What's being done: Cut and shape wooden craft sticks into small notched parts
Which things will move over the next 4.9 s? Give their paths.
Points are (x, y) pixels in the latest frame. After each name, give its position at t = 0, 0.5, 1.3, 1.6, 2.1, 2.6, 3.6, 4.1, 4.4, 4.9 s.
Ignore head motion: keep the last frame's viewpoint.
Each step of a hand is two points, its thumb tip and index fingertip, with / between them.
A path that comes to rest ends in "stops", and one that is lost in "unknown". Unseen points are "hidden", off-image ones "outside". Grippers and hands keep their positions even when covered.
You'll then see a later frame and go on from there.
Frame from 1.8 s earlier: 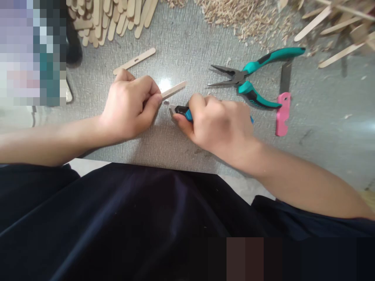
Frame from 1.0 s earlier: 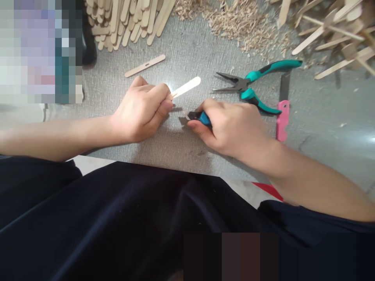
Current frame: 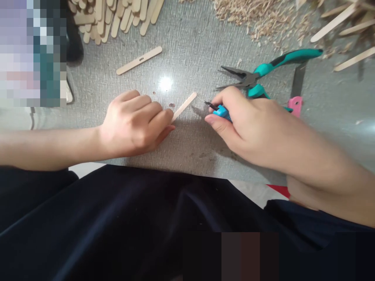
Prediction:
wooden craft stick: (178, 114) (180, 115) (179, 110) (179, 108) stops
blue utility knife: (223, 112) (224, 121) (236, 145) (242, 158) (234, 152) (217, 156) (238, 141) (249, 131) (246, 133) (242, 136)
left hand: (172, 128)/(165, 123) (172, 121)/(161, 129) (168, 116)/(160, 124) (165, 115)/(167, 117) (166, 116)/(164, 119) (169, 114)/(164, 120) (171, 112)/(162, 119) (166, 115)/(163, 120) stops
right hand: (203, 118)/(205, 110) (215, 100)/(205, 102) unknown

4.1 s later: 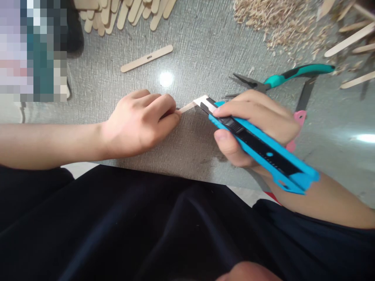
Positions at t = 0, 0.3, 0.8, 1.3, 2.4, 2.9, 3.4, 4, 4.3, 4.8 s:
wooden craft stick: (183, 109) (184, 111) (185, 110) (184, 111) (184, 112) (184, 111) (184, 111) (192, 104) (183, 91) (194, 49)
blue utility knife: (258, 147) (255, 148) (250, 151) (263, 156) (235, 159) (230, 160) (217, 175) (212, 166) (209, 154) (220, 132)
left hand: (171, 118)/(166, 122) (171, 118)/(166, 122) (170, 118)/(168, 122) (170, 117)/(163, 123) (177, 119)/(162, 124) (175, 119)/(163, 124) (179, 118)/(161, 130) (182, 118)/(174, 108) (176, 104)/(164, 113) (190, 65)/(172, 89)

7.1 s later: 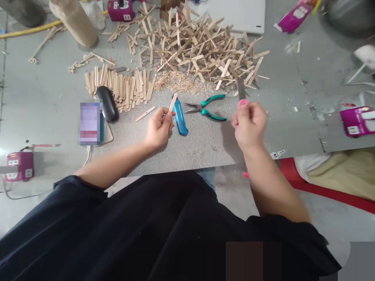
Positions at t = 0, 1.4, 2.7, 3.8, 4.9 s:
wooden craft stick: (171, 108) (174, 110) (176, 115) (177, 110) (176, 109)
pink folding knife: hidden (185, 123) (191, 131) (195, 123) (190, 124)
left hand: (175, 108)/(173, 116) (176, 112)/(176, 119) (177, 119)/(177, 124) (181, 112)/(177, 122) (181, 113)/(176, 122)

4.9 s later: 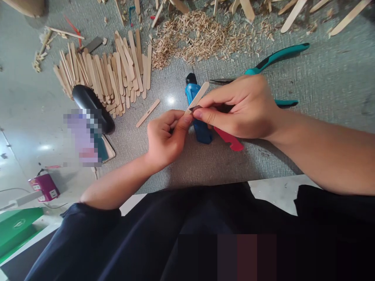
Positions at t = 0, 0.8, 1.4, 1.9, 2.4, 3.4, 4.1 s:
wooden craft stick: (192, 105) (192, 105) (190, 104) (193, 106) (194, 107) (191, 106) (173, 101)
pink folding knife: (220, 133) (218, 133) (218, 130) (216, 133) (217, 131) (225, 120) (216, 131)
left hand: (202, 115)/(194, 126) (209, 113)/(193, 126) (207, 112)/(193, 125) (202, 118)/(196, 128) (205, 121)/(195, 129) (184, 113)/(180, 104) (183, 111)/(177, 98)
right hand: (189, 115)/(199, 124) (184, 116)/(202, 123) (188, 111)/(201, 121) (191, 113)/(203, 125) (188, 114)/(205, 124) (191, 92)/(200, 93) (184, 117)/(204, 111)

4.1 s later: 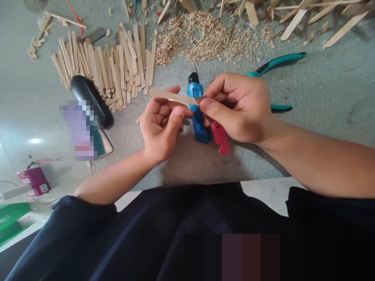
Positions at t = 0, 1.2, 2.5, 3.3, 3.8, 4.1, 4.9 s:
wooden craft stick: (176, 98) (195, 100) (200, 98) (197, 101) (196, 97) (198, 98) (198, 101)
pink folding knife: (217, 130) (218, 137) (215, 136) (206, 140) (217, 137) stops
left hand: (186, 107)/(180, 94) (196, 110)/(189, 116) (194, 111)/(196, 114) (201, 112)/(195, 118) (201, 108)/(191, 114) (201, 109)/(191, 116) (201, 111)/(190, 118)
right hand: (186, 114)/(205, 109) (186, 113)/(207, 115) (187, 107)/(209, 108) (181, 112)/(202, 115) (191, 106)/(210, 109) (191, 109)/(208, 110) (189, 112)/(209, 112)

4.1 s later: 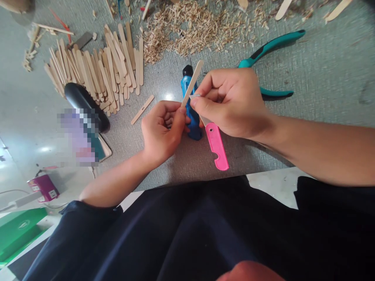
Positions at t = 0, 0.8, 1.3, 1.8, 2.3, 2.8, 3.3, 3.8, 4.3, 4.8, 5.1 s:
right hand: (184, 106)/(200, 105) (181, 109)/(201, 108) (183, 110)/(197, 113) (179, 102)/(200, 106) (176, 111)/(198, 110) (175, 111)/(197, 107) (175, 111)/(199, 105) (173, 111)/(197, 109) (174, 112)/(197, 108) (173, 119)/(194, 112) (172, 109)/(199, 105)

